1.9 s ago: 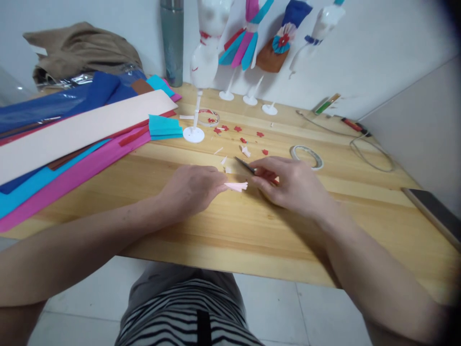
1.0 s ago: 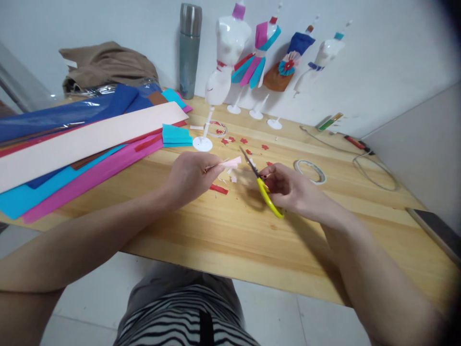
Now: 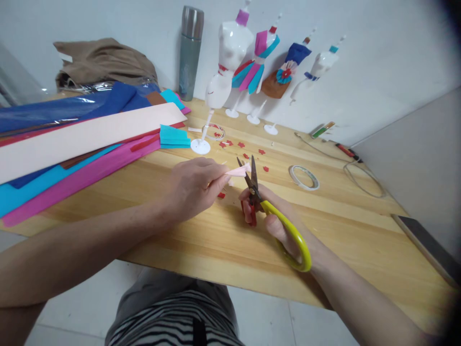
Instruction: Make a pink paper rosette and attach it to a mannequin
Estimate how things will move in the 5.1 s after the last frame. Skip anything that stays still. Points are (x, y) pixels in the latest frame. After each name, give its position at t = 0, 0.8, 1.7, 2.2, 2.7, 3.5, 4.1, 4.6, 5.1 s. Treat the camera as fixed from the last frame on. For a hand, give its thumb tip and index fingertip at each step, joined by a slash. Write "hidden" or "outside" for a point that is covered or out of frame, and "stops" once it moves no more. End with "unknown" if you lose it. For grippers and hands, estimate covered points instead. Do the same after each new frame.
pleated pale pink paper piece: (238, 171) (236, 176) (235, 175) (238, 191) (243, 205) (236, 184) (240, 187) (243, 199) (244, 205)
left hand: (224, 174)/(218, 184) (224, 178)/(215, 192) (222, 177)/(216, 187) (227, 190)/(223, 194) (234, 201)/(220, 208) (233, 204)/(234, 220) (233, 198)/(220, 209) (221, 199)/(214, 207) (224, 199)/(218, 206)
right hand: (266, 216)/(243, 207) (244, 213)/(242, 210) (240, 201)/(251, 210) (259, 205)/(257, 199) (242, 209)/(239, 207) (247, 197)/(246, 206) (245, 209)/(231, 205) (235, 210)/(242, 185) (237, 208)/(237, 202)

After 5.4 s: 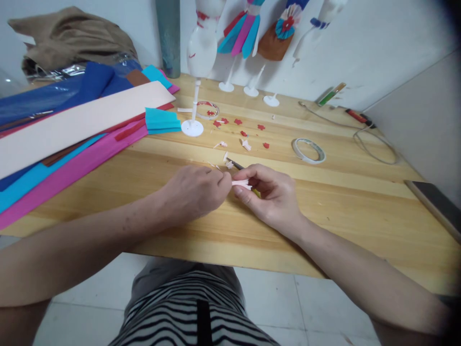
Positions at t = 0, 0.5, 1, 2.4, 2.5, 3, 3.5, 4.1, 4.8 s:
pleated pale pink paper piece: (241, 184) (228, 162) (226, 151) (235, 159) (235, 158) (230, 158) (214, 131) (215, 133) (205, 120)
scissors with red and yellow handles: (252, 186) (256, 183) (250, 181) (266, 176) (266, 176) (275, 171) (282, 177) stops
red and pale pink paper scraps: (231, 153) (231, 153) (231, 153) (231, 153) (231, 153) (231, 153) (231, 153) (231, 153) (212, 158)
left hand: (216, 183)/(214, 188) (218, 173)/(219, 182) (212, 160)/(206, 176) (223, 165)/(220, 179) (223, 165)/(221, 179) (219, 164)/(215, 180) (211, 143)/(211, 158) (213, 145)/(212, 158) (204, 131)/(203, 150)
right hand: (233, 186)/(233, 183) (261, 189)/(250, 172) (264, 191)/(244, 175) (247, 190)/(251, 168) (248, 190)/(252, 169) (253, 175)/(264, 166) (279, 169)/(276, 169) (266, 142)/(262, 144) (215, 168)/(211, 137)

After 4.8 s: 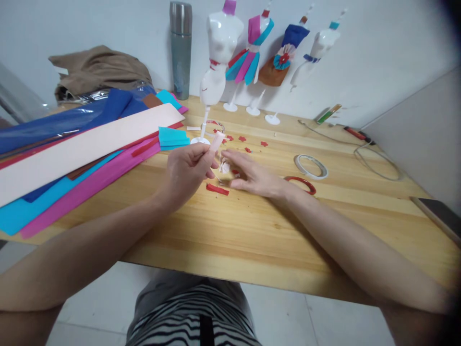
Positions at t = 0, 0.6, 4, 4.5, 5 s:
pleated pale pink paper piece: (217, 142) (218, 143) (227, 162) stops
red and pale pink paper scraps: (223, 176) (211, 186) hidden hidden hidden
left hand: (216, 152)/(214, 168) (216, 153)/(218, 165) (232, 168)/(227, 174) (233, 166)/(224, 175) (229, 169)/(225, 181)
right hand: (224, 183)/(219, 154) (206, 203)/(199, 194) unknown

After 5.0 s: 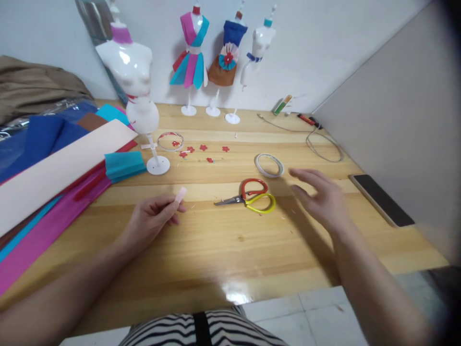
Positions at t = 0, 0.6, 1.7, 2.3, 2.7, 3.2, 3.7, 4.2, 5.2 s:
pleated pale pink paper piece: (180, 195) (183, 204) (180, 204) (183, 206) (176, 203) (152, 185) (155, 184) (149, 179) (145, 179)
scissors with red and yellow handles: (249, 198) (249, 198) (249, 198) (249, 198) (249, 198) (249, 198) (249, 198) (245, 206) (212, 242)
white tape roll: (269, 165) (211, 184) (186, 220) (181, 226) (180, 221) (171, 206) (165, 213) (160, 210) (157, 209)
left hand: (183, 203)/(184, 212) (175, 210)/(185, 211) (180, 213)/(185, 217) (181, 217)/(187, 222) (174, 212)/(180, 221) (157, 194)/(160, 203) (158, 193)/(162, 200) (155, 189)/(158, 196) (149, 189)/(153, 195)
right hand: (281, 183)/(279, 182) (216, 191)/(223, 195) (190, 207)/(186, 197) (186, 211)/(189, 212) (215, 170)/(219, 177) (221, 174)/(224, 178) (223, 192)/(219, 192) (251, 209)/(241, 199) (222, 227)/(208, 238)

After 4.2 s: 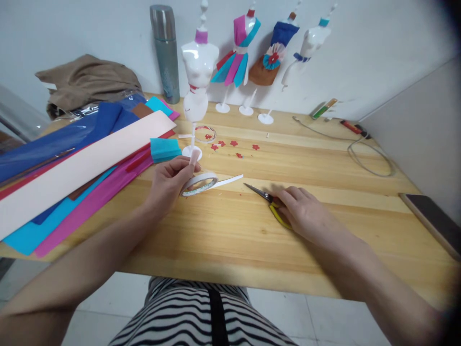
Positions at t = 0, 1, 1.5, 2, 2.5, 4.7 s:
pleated pale pink paper piece: (194, 157) (191, 156) (194, 158) (204, 168) (209, 173) (212, 227)
scissors with red and yellow handles: (272, 200) (246, 217) (242, 213) (277, 196) (271, 203) (271, 203)
white tape roll: (200, 185) (198, 183) (200, 185) (207, 193) (211, 196) hidden
short strip of white tape: hidden hidden (232, 183) (268, 170) stops
left hand: (198, 166)/(198, 173) (195, 164)/(195, 171) (197, 167)/(198, 175) (206, 176)/(207, 184) (209, 182)/(214, 189) (206, 213)/(196, 212)
right hand: (277, 205)/(267, 195) (254, 209)/(235, 220) (233, 198)/(228, 214) (280, 203)/(277, 195) (220, 215)/(212, 195) (214, 202)/(209, 206)

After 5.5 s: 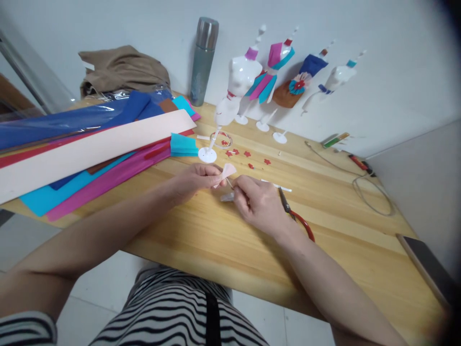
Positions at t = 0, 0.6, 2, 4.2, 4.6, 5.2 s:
pleated pale pink paper piece: (227, 172) hidden (224, 162) hidden (230, 168) (218, 155)
scissors with red and yellow handles: (292, 213) (292, 213) (292, 213) (230, 212) (228, 210) (231, 232)
white tape roll: (228, 195) (222, 195) (227, 187) hidden (235, 186) (226, 175)
left hand: (219, 179)/(221, 191) (221, 179)/(216, 186) (221, 170)/(225, 180) unknown
right hand: (239, 191)/(233, 196) (229, 190)/(224, 195) (233, 180)/(230, 181) (236, 200)/(218, 205) (233, 198)/(216, 205) (224, 234)/(218, 226)

